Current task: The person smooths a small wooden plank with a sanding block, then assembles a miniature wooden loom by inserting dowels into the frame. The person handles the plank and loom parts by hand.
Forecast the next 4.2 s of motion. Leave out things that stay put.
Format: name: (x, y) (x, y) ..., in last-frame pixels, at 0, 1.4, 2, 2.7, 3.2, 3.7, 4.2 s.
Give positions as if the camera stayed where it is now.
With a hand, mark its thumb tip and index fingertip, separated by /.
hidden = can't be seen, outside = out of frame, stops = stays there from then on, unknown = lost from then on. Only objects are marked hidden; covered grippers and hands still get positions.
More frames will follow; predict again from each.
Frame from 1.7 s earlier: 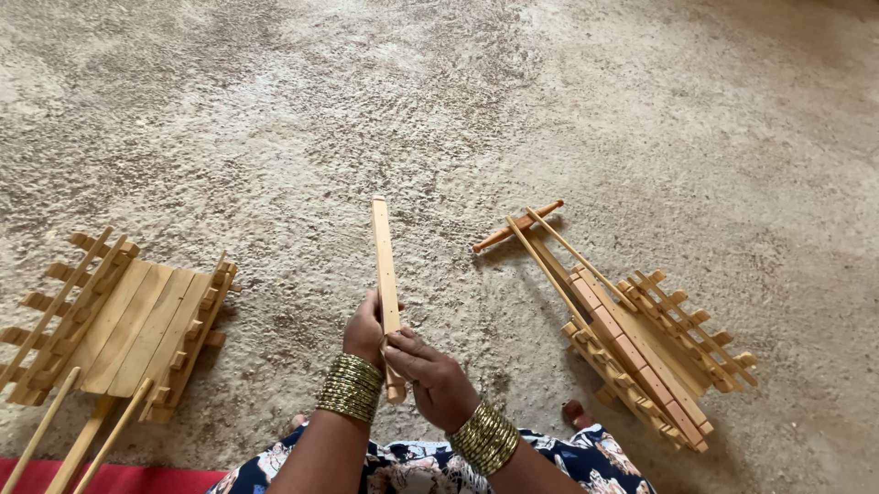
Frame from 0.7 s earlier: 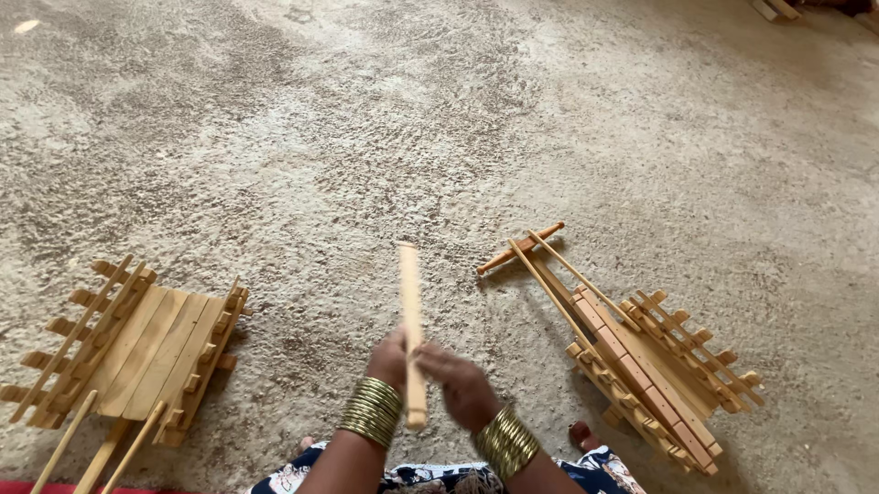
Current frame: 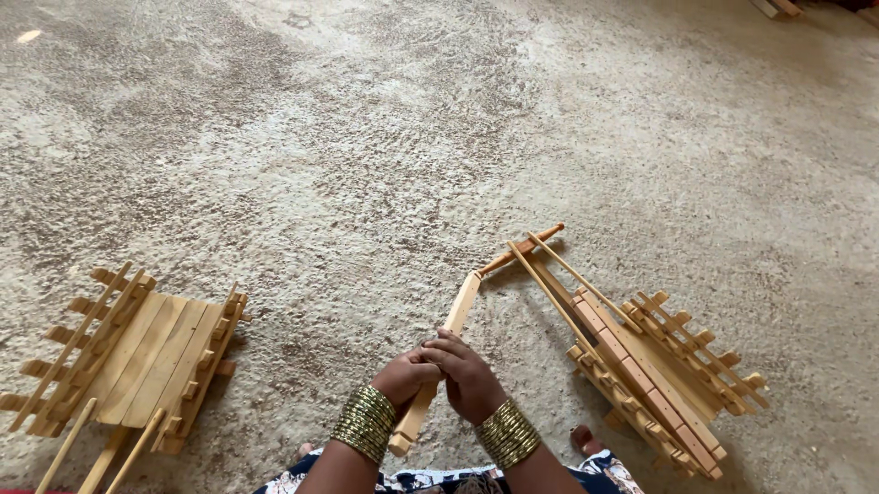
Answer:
small wooden plank: (439, 354) (450, 342) (445, 334) (439, 336) (425, 337) (432, 340) (419, 346)
small sanding piece: hidden hidden hidden hidden (499, 332) (455, 342) (454, 344)
left hand: (444, 368)/(454, 355) (389, 343)/(416, 327) (400, 350)/(410, 320) (399, 343)/(408, 320) (363, 329)/(392, 318) (376, 348)/(381, 334) (378, 333)/(392, 329)
right hand: (442, 359)/(427, 352) (425, 373)/(411, 352) (469, 337)/(451, 319) (455, 343)/(445, 318) (507, 334)/(498, 316) (447, 335)/(446, 325) (448, 342)/(446, 324)

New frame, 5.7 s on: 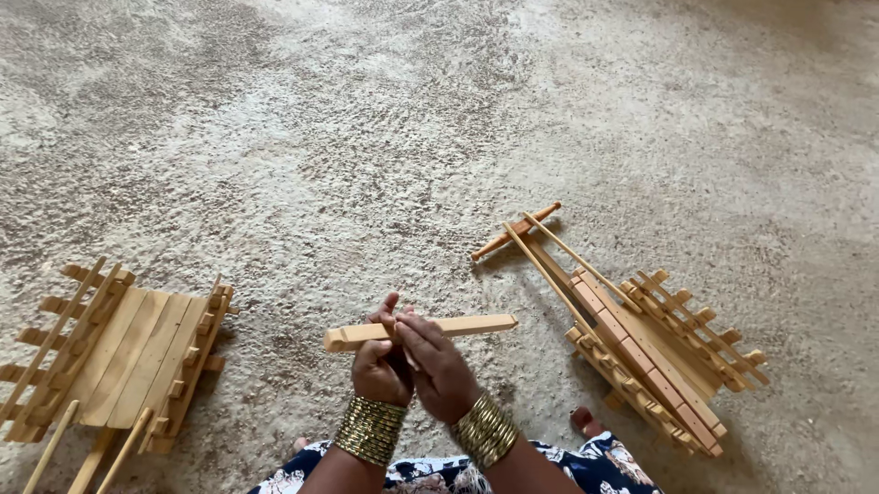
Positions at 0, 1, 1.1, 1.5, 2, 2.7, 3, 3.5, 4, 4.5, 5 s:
small wooden plank: (423, 328) (324, 318) (324, 319) (311, 296) (363, 318) (455, 368) (414, 347) (466, 370) (406, 349) (439, 365) (456, 376)
small sanding piece: (394, 327) hidden hidden hidden hidden hidden (406, 331) (502, 283) hidden hidden hidden
left hand: (385, 346)/(389, 313) (296, 320)/(324, 300) (294, 319)/(323, 297) (312, 311)/(340, 297) (342, 314)/(369, 314) (446, 343)/(460, 346) (415, 314)/(432, 318) (479, 372)/(482, 355) (397, 317)/(421, 333) (442, 337)/(452, 351) (463, 383)/(466, 368)
right hand: (416, 347)/(404, 327) (449, 321)/(436, 322) (449, 317)/(434, 324) (425, 336)/(412, 346) (409, 372)/(382, 353) (477, 305)/(476, 293) (419, 345)/(410, 342) (508, 292)/(500, 277) (428, 331)/(408, 318) (463, 307)/(450, 291) (485, 306)/(474, 283)

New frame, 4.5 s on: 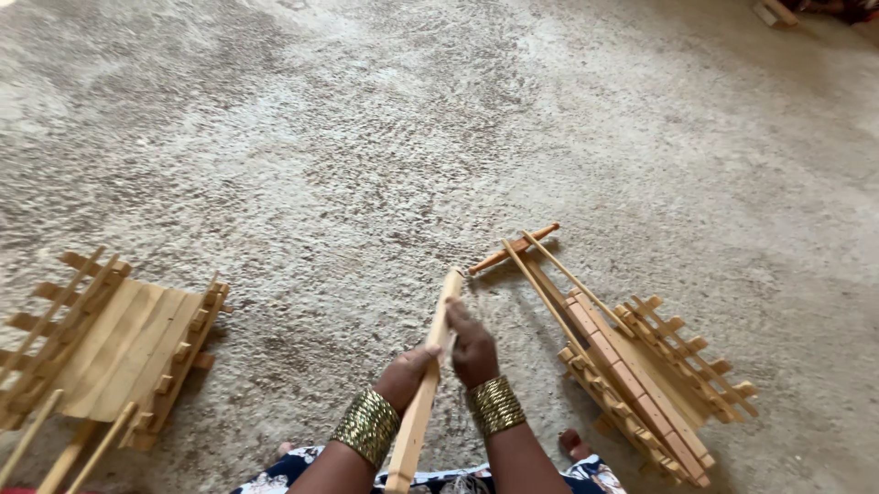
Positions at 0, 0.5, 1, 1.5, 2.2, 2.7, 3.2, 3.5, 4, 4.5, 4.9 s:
small wooden plank: (429, 377) (447, 389) (402, 354) (427, 363) (459, 388) (383, 333) (386, 339) (400, 351) (365, 345) (520, 312) (617, 333)
left hand: (434, 349)/(442, 365) (452, 397)/(456, 383) (388, 331)/(407, 329) (413, 338)/(431, 342) (450, 365)/(464, 360) (368, 309)/(389, 308) (377, 309)/(396, 319) (375, 322)/(393, 325) (328, 332)/(346, 330) (424, 364)/(426, 342) (429, 362)/(436, 347)
right hand: (457, 320)/(445, 304) (478, 320)/(469, 297) (395, 356)/(392, 332) (440, 319)/(426, 307) (494, 311)/(480, 296) (432, 409)/(404, 404) (415, 404)/(393, 396) (413, 385)/(389, 381) (393, 407)/(385, 403) (546, 344)/(536, 336) (637, 380)/(637, 352)

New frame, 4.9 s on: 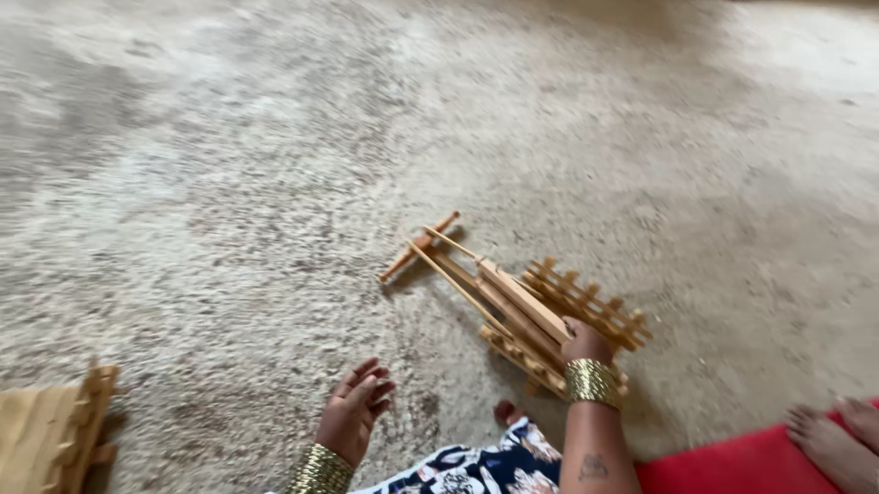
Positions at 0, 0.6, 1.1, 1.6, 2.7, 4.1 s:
small wooden plank: (529, 302) (534, 303) (525, 323) stops
miniature wooden cart-like frame: (48, 442) (48, 442) (48, 442) (48, 442) outside (263, 363)
left hand: (370, 379)/(376, 362) (376, 373)/(382, 360) (194, 405)/(199, 383) outside outside (187, 409)/(151, 395)
right hand: (570, 337)/(564, 311) (588, 328)/(583, 308) (469, 337)/(448, 324) (233, 466)/(220, 455) (185, 461)/(182, 465) (353, 402)/(339, 398)

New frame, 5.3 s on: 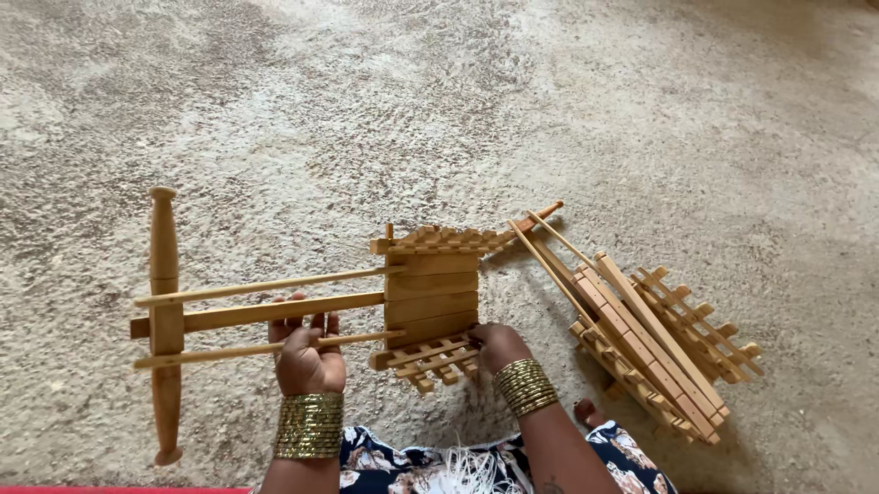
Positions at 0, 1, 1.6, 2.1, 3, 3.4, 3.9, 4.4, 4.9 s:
right hand: (478, 347)/(464, 332) (410, 363)/(395, 365) (428, 356)/(416, 362) (455, 340)/(443, 338) (430, 358)/(424, 354) (452, 356)/(444, 367) (474, 368)/(464, 364) (479, 348)/(471, 344) (476, 344)/(460, 334)

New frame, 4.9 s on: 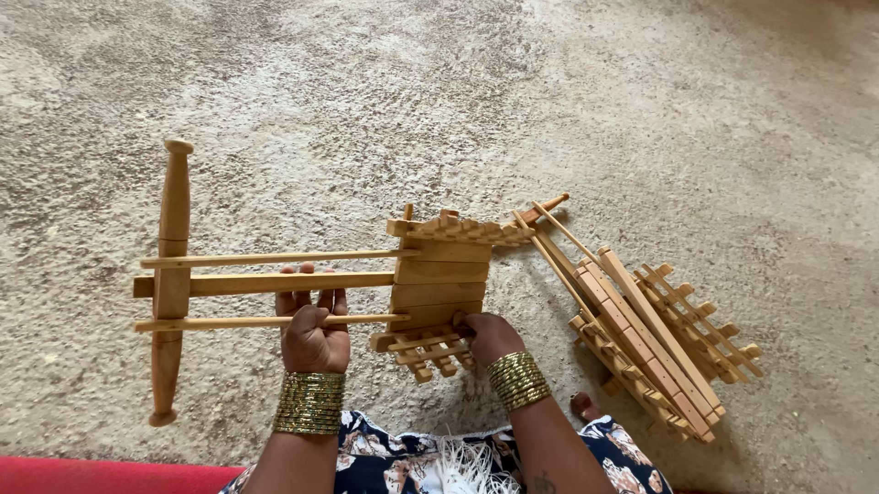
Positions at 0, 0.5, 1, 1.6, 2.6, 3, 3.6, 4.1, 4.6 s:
small sanding piece: (460, 324) hidden hidden hidden (405, 287) (472, 282) (479, 268) (469, 261) (423, 283)
left hand: (322, 310)/(289, 271) (318, 312)/(284, 270) (324, 311)/(289, 271) (328, 310)/(293, 270) (333, 308)/(297, 269) stops
right hand: (474, 333)/(458, 323) (415, 347)/(400, 345) (458, 328)/(452, 326) (465, 309)/(466, 300) (409, 303)/(406, 290) (471, 292)/(466, 280) (481, 277)/(474, 254) (470, 278)/(461, 259) (428, 296)/(432, 286)

